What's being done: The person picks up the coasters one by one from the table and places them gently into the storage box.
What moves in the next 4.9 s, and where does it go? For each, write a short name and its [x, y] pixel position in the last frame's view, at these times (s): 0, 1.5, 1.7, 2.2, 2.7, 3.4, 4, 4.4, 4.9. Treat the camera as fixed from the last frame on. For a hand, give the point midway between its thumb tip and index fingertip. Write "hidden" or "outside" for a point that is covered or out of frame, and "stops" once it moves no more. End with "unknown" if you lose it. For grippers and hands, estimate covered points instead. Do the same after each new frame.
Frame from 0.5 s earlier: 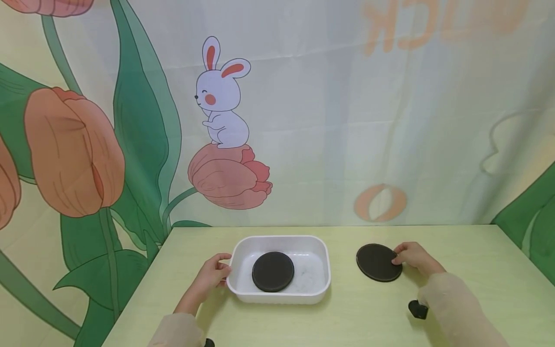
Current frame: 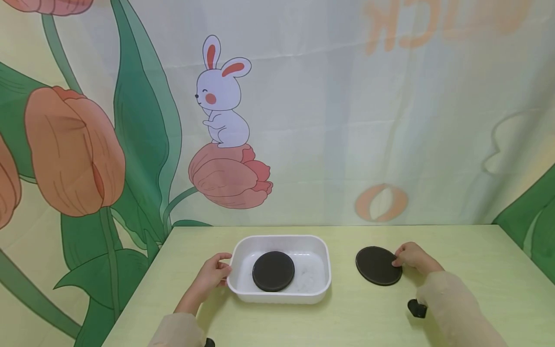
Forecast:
round black coaster: [379, 265] [377, 258] [372, 253] [347, 246] [318, 249] [286, 256] [275, 264] [274, 268] [273, 269]
right hand: [387, 255] [381, 240] [378, 237] [358, 233] [330, 235] [301, 242] [290, 250] [290, 254] [291, 256]

